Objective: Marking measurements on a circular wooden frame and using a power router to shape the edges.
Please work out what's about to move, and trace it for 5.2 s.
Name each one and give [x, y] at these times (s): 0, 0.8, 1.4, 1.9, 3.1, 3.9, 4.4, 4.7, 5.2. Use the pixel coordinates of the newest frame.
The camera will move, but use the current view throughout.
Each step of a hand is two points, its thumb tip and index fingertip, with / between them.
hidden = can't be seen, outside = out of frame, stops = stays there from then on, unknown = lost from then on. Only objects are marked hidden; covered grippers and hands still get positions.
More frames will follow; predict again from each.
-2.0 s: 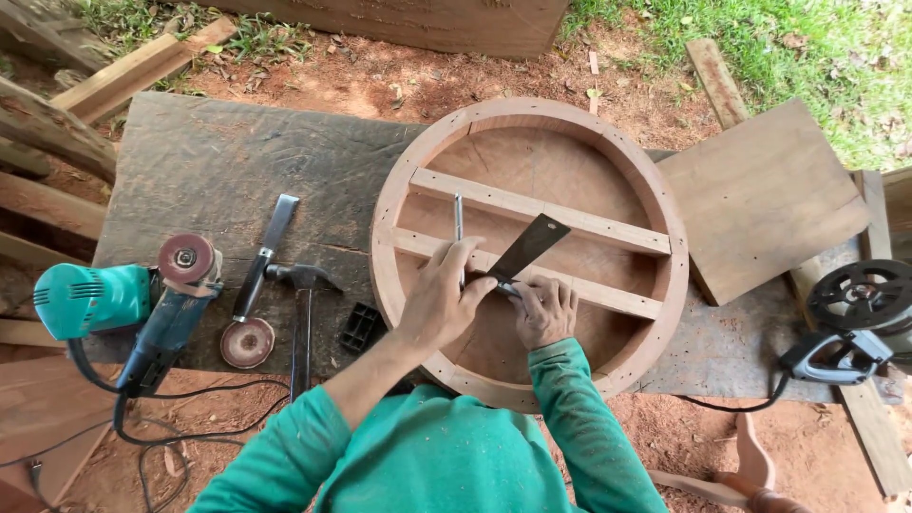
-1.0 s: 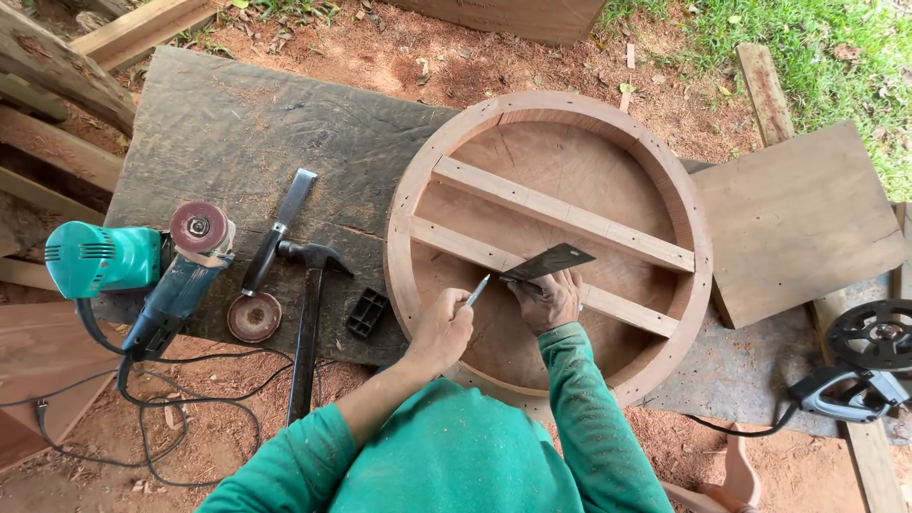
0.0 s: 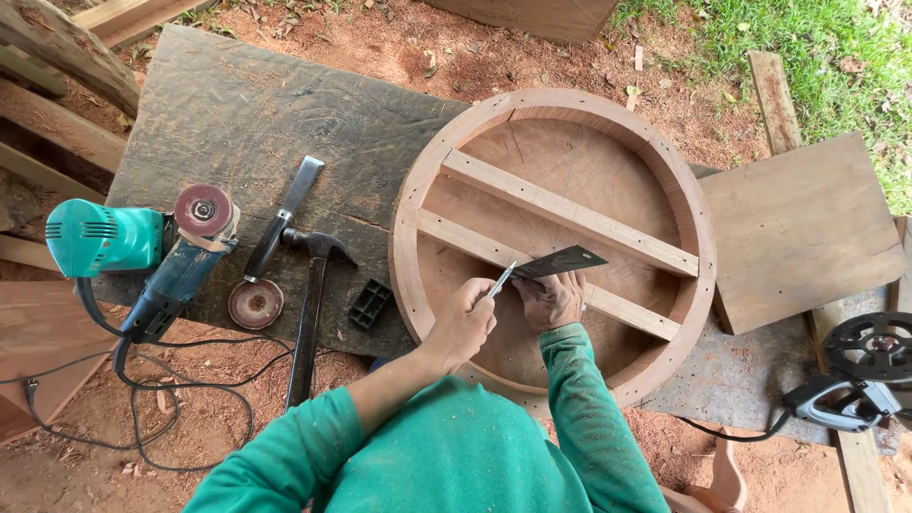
silver pen: [500, 281] [497, 279] [495, 312] [515, 328] [573, 318] [525, 315] [532, 299] [555, 271] [620, 185]
metal try square: [554, 265] [552, 267] [632, 314] [630, 314] [624, 308] [695, 208] [631, 230] [644, 231] [659, 245]
left hand: [487, 303]/[498, 296] [485, 301]/[496, 292] [483, 331]/[490, 320] [503, 340]/[507, 332] [570, 331]/[572, 326] [519, 335]/[521, 321] [529, 320]/[528, 309] [561, 292]/[564, 284] [632, 175]/[619, 187]
right hand: [515, 282]/[528, 271] [517, 283]/[526, 273] [592, 317]/[601, 309] [594, 318]/[602, 309] [599, 317]/[608, 308] [634, 207]/[634, 201] [618, 237]/[618, 239] [627, 236]/[627, 233] [633, 237]/[633, 229]

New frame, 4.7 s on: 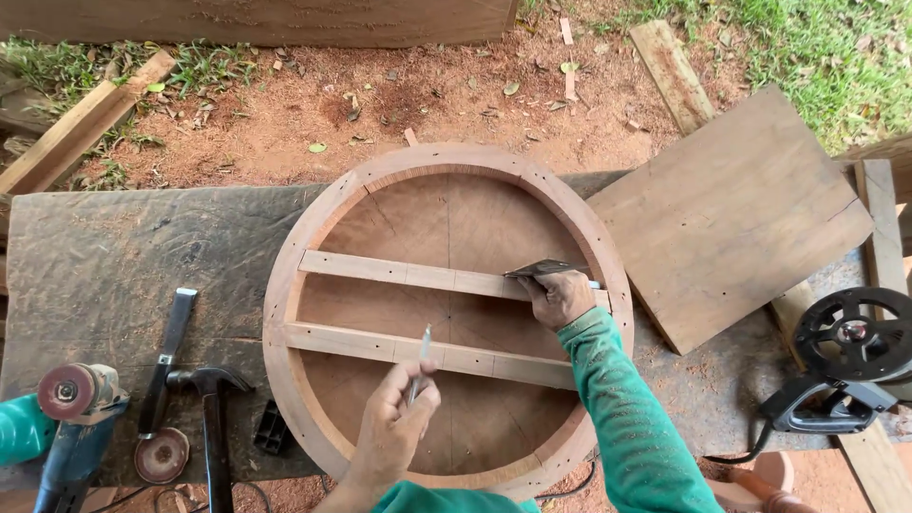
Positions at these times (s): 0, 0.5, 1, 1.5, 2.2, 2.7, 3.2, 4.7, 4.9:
silver pen: [420, 363] [486, 236] [497, 230] [496, 227] [490, 223] [326, 222] [314, 226] [385, 220] [387, 225]
metal try square: [540, 269] [553, 288] [547, 295] [549, 298] [549, 292] [439, 267] [423, 271] [438, 279] [435, 278]
left hand: [426, 391]/[436, 373] [493, 224]/[489, 236] [506, 230]/[492, 237] [506, 224]/[494, 239] [495, 214]/[486, 236] [325, 208]/[334, 226] [312, 211]/[319, 231] [390, 224]/[382, 236] [392, 225]/[383, 233]
right hand: [521, 280]/[521, 276] [524, 284]/[520, 277] [536, 294]/[512, 278] [537, 296]/[512, 275] [535, 291]/[514, 274] [420, 272]/[410, 264] [399, 275]/[387, 267] [413, 275]/[399, 265] [411, 277]/[396, 266]

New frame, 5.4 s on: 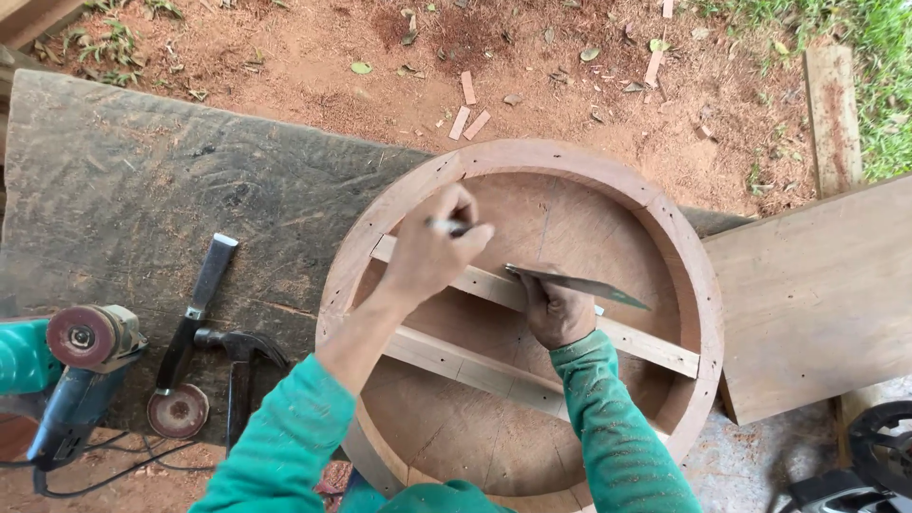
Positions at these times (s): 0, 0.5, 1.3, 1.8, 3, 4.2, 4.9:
silver pen: [450, 227] [458, 284] [461, 281] [460, 282] outside hidden hidden
metal try square: [573, 284] [576, 264] [570, 264] [570, 264] [247, 455] [208, 212] [186, 217]
power router: [879, 459] [879, 459] [879, 459] [879, 459] [879, 459] [879, 459] [900, 436]
left hand: [485, 228]/[472, 225] [479, 284]/[475, 279] [483, 282]/[478, 279] [483, 284]/[479, 279] [275, 503]/[259, 485] [217, 307]/[211, 283] [831, 502]/[854, 484]
right hand: [525, 276]/[521, 269] [529, 276]/[526, 269] [530, 276]/[523, 268] [527, 276]/[522, 269] [510, 492]/[505, 440] outside outside

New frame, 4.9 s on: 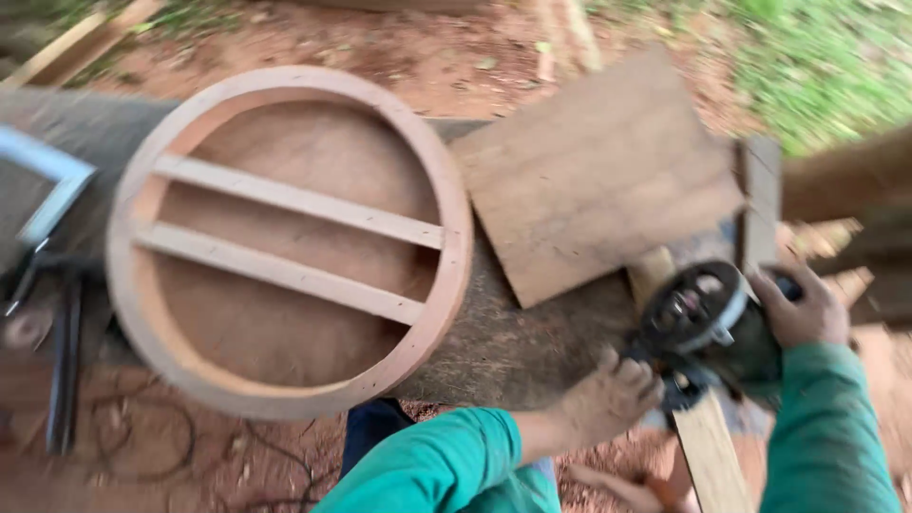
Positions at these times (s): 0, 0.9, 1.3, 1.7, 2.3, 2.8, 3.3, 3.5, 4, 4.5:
power router: [712, 331] [503, 336] [116, 336] [91, 311] [80, 312] [68, 292] [64, 267] [57, 247] [66, 201] [96, 158]
left hand: [642, 410]/[662, 386] [400, 485]/[420, 435] [121, 442]/[91, 422] [120, 388]/[97, 378] [149, 368]/[142, 369] [135, 354]/[128, 356] [130, 337]/[123, 339] [134, 321]/[126, 323] [130, 281]/[122, 280] [141, 244]/[132, 241]
right hand: [764, 278]/[781, 269] [645, 288]/[651, 278] [136, 255]/[159, 245] [105, 252]/[122, 238] [350, 261]/[366, 234] [335, 262]/[350, 228] [50, 187]/[39, 170] [50, 180]/[56, 178] [72, 135]/[72, 145] [103, 98]/[105, 112]

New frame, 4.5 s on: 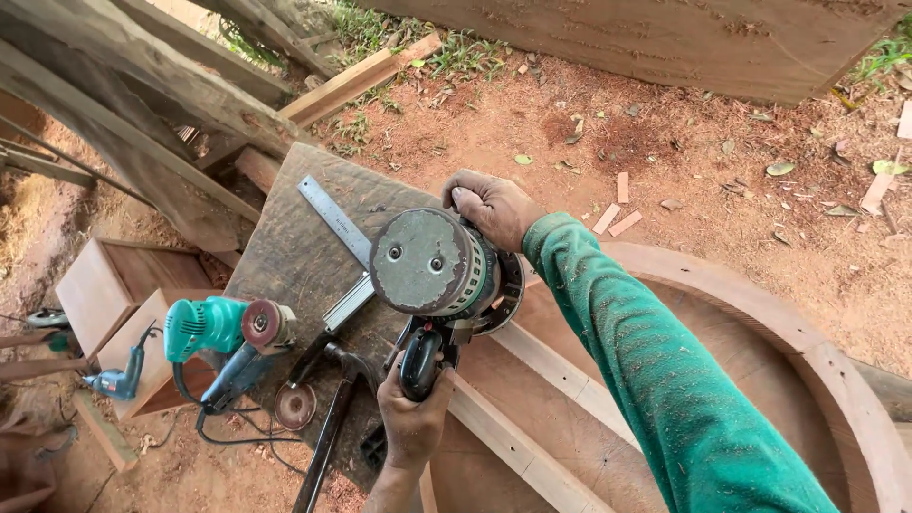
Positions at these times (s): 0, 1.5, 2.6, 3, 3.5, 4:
power router: [440, 272] [673, 236] outside outside outside outside
left hand: [451, 370]/[442, 363] [638, 346]/[629, 335] outside/[833, 503] outside outside outside
right hand: [458, 197]/[449, 207] [740, 157]/[711, 166] outside outside outside outside

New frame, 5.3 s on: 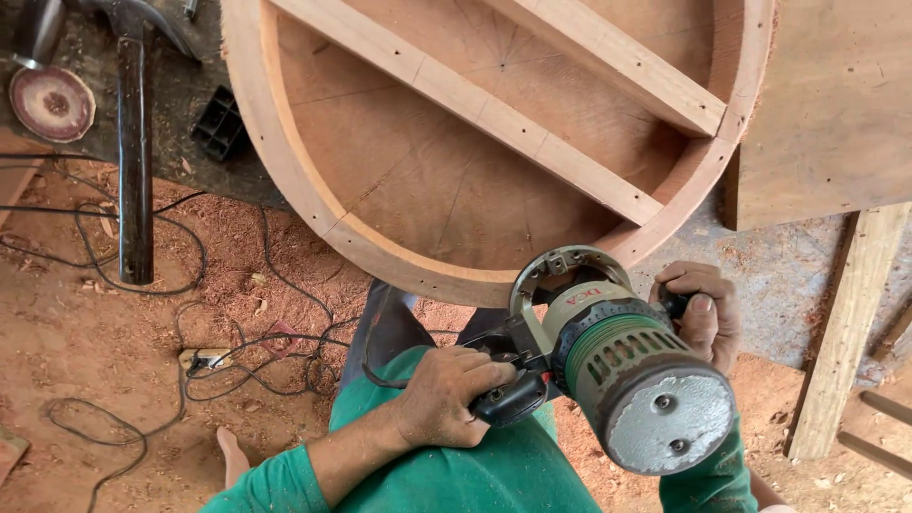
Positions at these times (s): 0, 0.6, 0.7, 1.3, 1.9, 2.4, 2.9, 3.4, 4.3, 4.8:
power router: [627, 373] [542, 361] [529, 353] [460, 301] [385, 250] [309, 177] [265, 87] outside outside outside
left hand: [486, 419]/[509, 376] [436, 409]/[443, 381] [429, 404]/[434, 378] [382, 367]/[379, 343] [341, 331]/[334, 312] [272, 289]/[271, 258] [239, 227]/[228, 204] [207, 163]/[186, 144] [212, 33]/[196, 14] [203, 38]/[182, 15]
right hand: [707, 300]/[677, 287] [604, 286]/[583, 274] [589, 276]/[569, 267] [495, 201]/[482, 201] [397, 136]/[393, 143] [304, 34]/[306, 51] outside outside outside outside

